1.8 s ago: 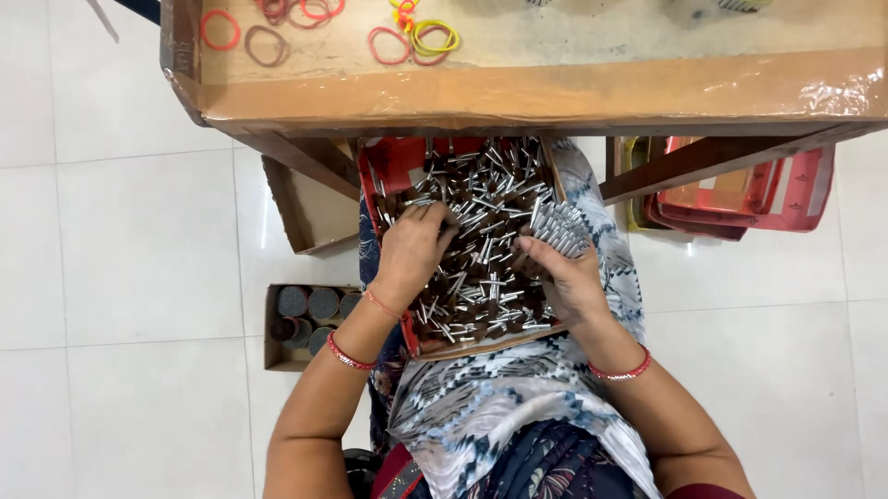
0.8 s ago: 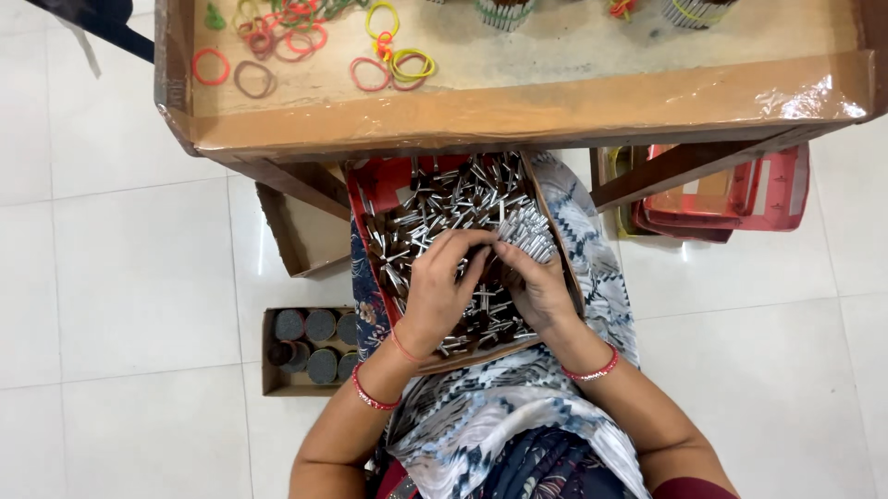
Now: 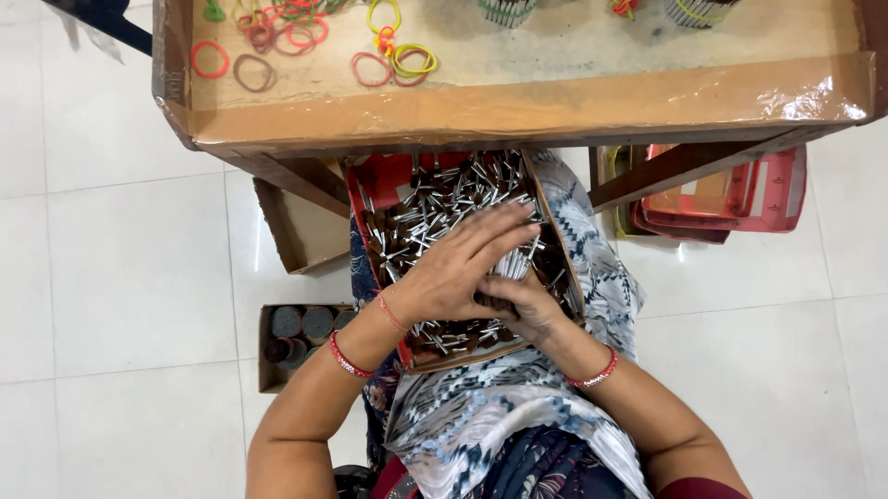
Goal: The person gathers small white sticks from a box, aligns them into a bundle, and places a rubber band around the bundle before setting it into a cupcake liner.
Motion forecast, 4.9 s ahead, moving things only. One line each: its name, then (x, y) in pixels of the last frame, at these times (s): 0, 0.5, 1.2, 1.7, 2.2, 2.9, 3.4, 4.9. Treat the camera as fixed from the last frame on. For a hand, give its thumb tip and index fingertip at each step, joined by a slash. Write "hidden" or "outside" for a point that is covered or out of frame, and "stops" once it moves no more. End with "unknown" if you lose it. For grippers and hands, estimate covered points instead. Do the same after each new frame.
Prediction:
bundle of small white sticks with brown tips: (508, 266) (514, 292) (529, 247) (532, 238) (517, 250) (511, 275) (521, 257) (527, 231)
left hand: (508, 309)/(532, 232) (508, 314)/(525, 259) (454, 221)/(452, 209) (475, 272)/(472, 254) (488, 254)/(494, 232) (503, 314)/(528, 246) (459, 217)/(455, 187) (491, 257)/(489, 239)
right hand: (489, 280)/(484, 254) (500, 305)/(493, 270) (509, 255)/(510, 242) (511, 248)/(508, 235) (498, 270)/(493, 247) (488, 290)/(487, 262) (501, 279)/(499, 255) (504, 241)/(506, 228)

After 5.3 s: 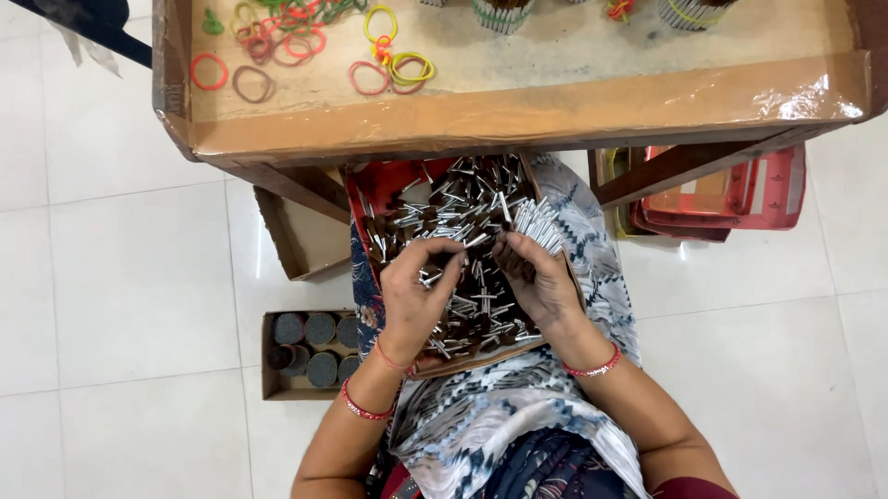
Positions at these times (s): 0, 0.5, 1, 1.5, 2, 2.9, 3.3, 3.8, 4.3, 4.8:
bundle of small white sticks with brown tips: (533, 233) (527, 236) (516, 250) (513, 250) (509, 262) (515, 314) (645, 227) (634, 220) (536, 252) (541, 244)
left hand: (466, 259)/(462, 247) (480, 259)/(474, 236) (468, 241)/(475, 225) (482, 257)/(486, 241) (497, 298)/(520, 228) (513, 346)/(531, 299) (528, 271)/(528, 229) (539, 257)/(542, 249) (511, 286)/(520, 265) (520, 322)/(521, 296)
right hand: (517, 242)/(512, 236) (510, 253)/(507, 240) (494, 275)/(494, 246) (494, 271)/(488, 247) (485, 285)/(482, 250) (495, 333)/(484, 300) (608, 253)/(611, 226) (610, 235)/(607, 216) (536, 263)/(526, 251) (529, 248)/(516, 242)

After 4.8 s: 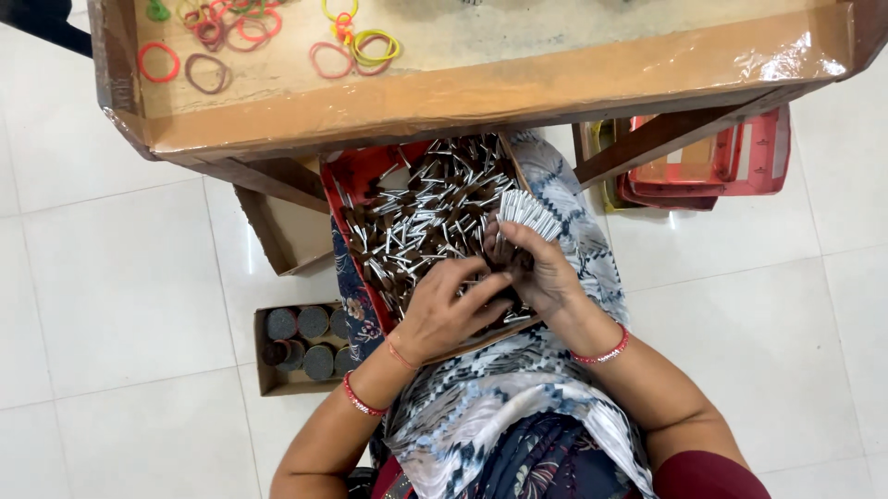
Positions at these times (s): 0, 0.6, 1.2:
bundle of small white sticks with brown tips: (523, 225) (514, 246) (512, 276)
left hand: (504, 305)/(502, 279) (509, 296)/(506, 205) (498, 309)/(526, 261)
right hand: (511, 230)/(498, 224) (494, 265)/(487, 238) (490, 292)/(482, 259)

